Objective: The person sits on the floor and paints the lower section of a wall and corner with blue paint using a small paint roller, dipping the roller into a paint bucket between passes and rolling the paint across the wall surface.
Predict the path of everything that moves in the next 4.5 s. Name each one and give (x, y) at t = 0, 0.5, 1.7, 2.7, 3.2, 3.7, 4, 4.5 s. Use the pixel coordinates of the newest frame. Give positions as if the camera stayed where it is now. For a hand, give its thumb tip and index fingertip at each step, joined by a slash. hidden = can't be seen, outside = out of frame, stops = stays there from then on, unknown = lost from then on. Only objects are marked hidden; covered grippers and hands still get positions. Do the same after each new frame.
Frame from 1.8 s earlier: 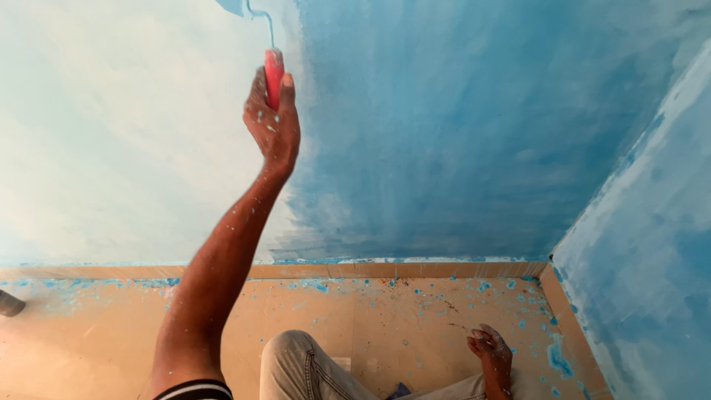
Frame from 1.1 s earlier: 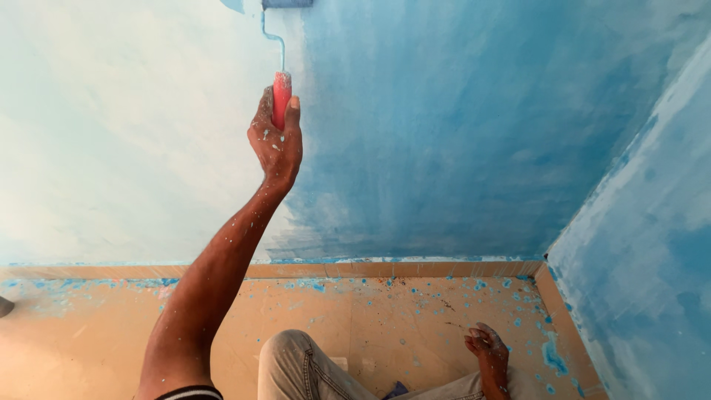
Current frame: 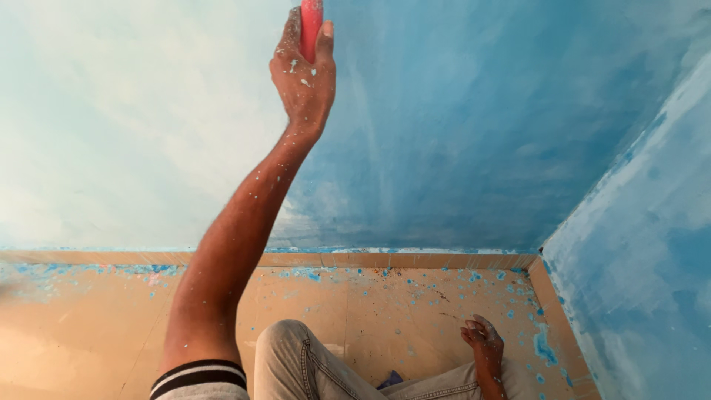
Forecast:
small paint roller with red handle: (312, 9) (332, 8) (384, 7) outside outside outside (366, 31) (385, 10)
left hand: (328, 37)/(297, 14) (344, 33)/(321, 10) (398, 37)/(375, 18) (428, 9)/outside (373, 1)/outside (372, 8)/outside (386, 47)/(348, 28) (403, 36)/(367, 14)
right hand: (469, 317)/(474, 308) (469, 316)/(474, 308) (459, 315)/(463, 307) (459, 313)/(463, 304) (459, 314)/(462, 306) (458, 313)/(461, 305) (454, 312)/(458, 305) (452, 311)/(455, 305)

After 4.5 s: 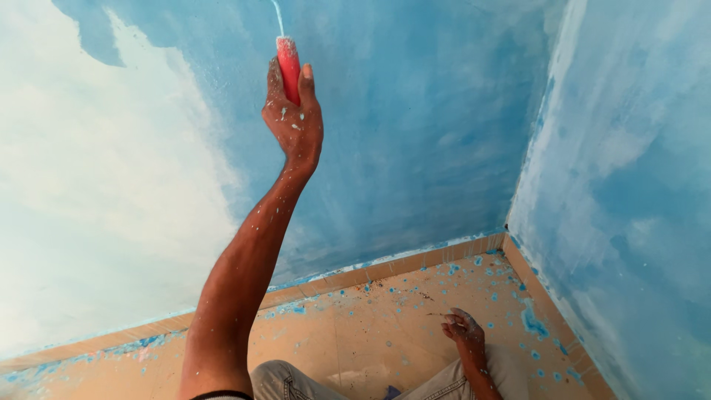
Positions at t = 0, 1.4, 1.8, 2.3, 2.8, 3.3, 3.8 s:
small paint roller with red handle: (287, 48) outside (354, 9) (371, 9) (383, 16) (397, 25) (410, 35)
left hand: (308, 67)/(274, 55) (357, 15)/(321, 5) (379, 34)/(346, 17) (395, 31)/(363, 18) (407, 41)/(373, 26) (422, 50)/(387, 34) (433, 57)/(399, 44)

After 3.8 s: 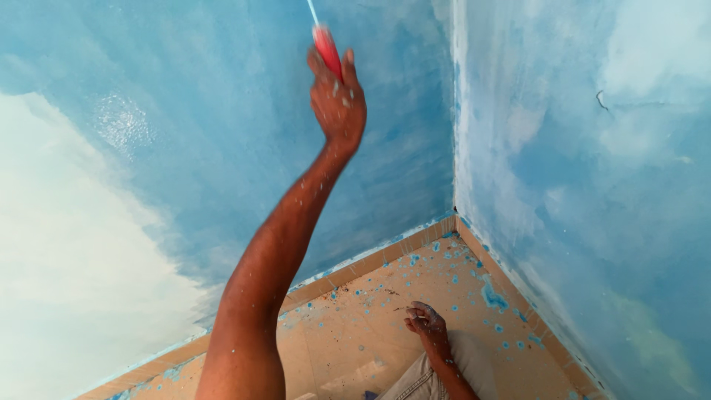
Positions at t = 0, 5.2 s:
left hand: (349, 56)/(314, 47) outside
right hand: (407, 301)/(407, 288) (393, 310)/(393, 299)

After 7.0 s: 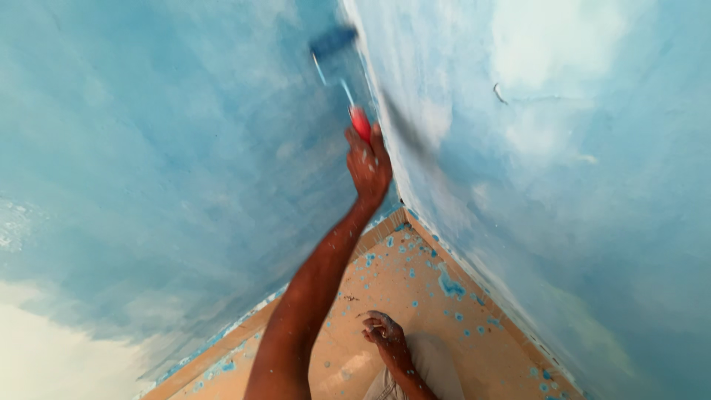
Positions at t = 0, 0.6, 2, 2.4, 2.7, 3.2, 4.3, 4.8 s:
small paint roller with red handle: (357, 114) (350, 94) (312, 9) (364, 75) (344, 21) outside (346, 37) (349, 83)
left hand: (373, 118)/(358, 113) (369, 101)/(354, 94) (340, 29)/(335, 41) (389, 80)/(388, 94) (373, 36)/(371, 50) outside (393, 51)/(368, 56) (379, 99)/(368, 99)
right hand: (361, 312)/(361, 300) (361, 308)/(361, 296) (371, 303)/(371, 290) (368, 113)/(386, 81) (348, 65)/(371, 27) outside (357, 59)/(369, 56) (351, 99)/(356, 104)

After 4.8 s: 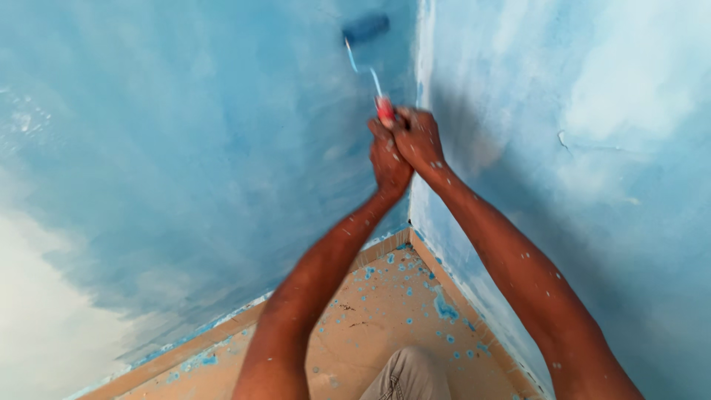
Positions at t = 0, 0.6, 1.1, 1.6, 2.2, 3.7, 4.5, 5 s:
small paint roller with red handle: (383, 104) (331, 56) (257, 96) (232, 119) (276, 96) (318, 59) (337, 95) (265, 82)
left hand: (408, 124)/(396, 123) (332, 82)/(320, 77) (252, 116)/(250, 108) (229, 142)/(226, 125) (278, 116)/(274, 105) (331, 96)/(316, 78) (365, 119)/(339, 102) (271, 119)/(258, 106)
right hand: (383, 119)/(385, 125) (325, 74)/(318, 80) (242, 110)/(243, 123) (219, 130)/(222, 147) (264, 111)/(263, 118) (318, 82)/(320, 86) (339, 111)/(345, 107) (258, 101)/(261, 112)

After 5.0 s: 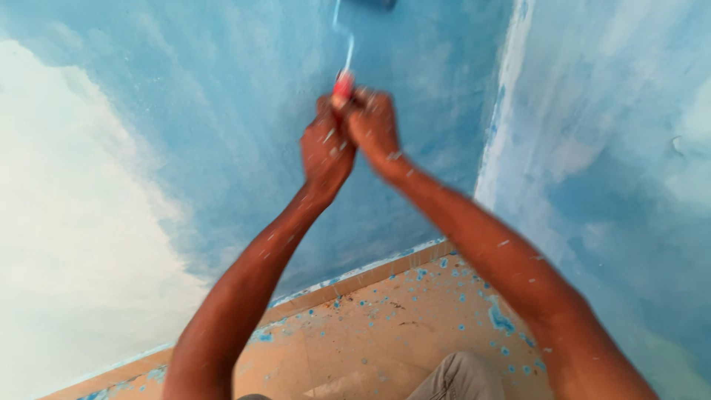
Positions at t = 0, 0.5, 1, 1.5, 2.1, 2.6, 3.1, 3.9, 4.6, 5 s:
small paint roller with red handle: (344, 81) (346, 74) (289, 155) (333, 84) (326, 37) (233, 161) (300, 130) (294, 113) (298, 204) (258, 93)
left hand: (346, 116)/(335, 104) (343, 102)/(332, 96) (286, 180)/(277, 163) (337, 118)/(324, 102) (325, 68)/(319, 67) (231, 182)/(227, 171) (309, 152)/(301, 139) (312, 137)/(303, 125) (303, 215)/(304, 211) (279, 125)/(275, 118)
right hand: (336, 99)/(337, 109) (334, 88)/(333, 102) (279, 169)/(279, 178) (326, 101)/(327, 112) (319, 56)/(316, 66) (222, 177)/(224, 185) (297, 147)/(303, 148) (290, 131)/(301, 132) (294, 217)/(299, 209) (266, 117)/(282, 119)

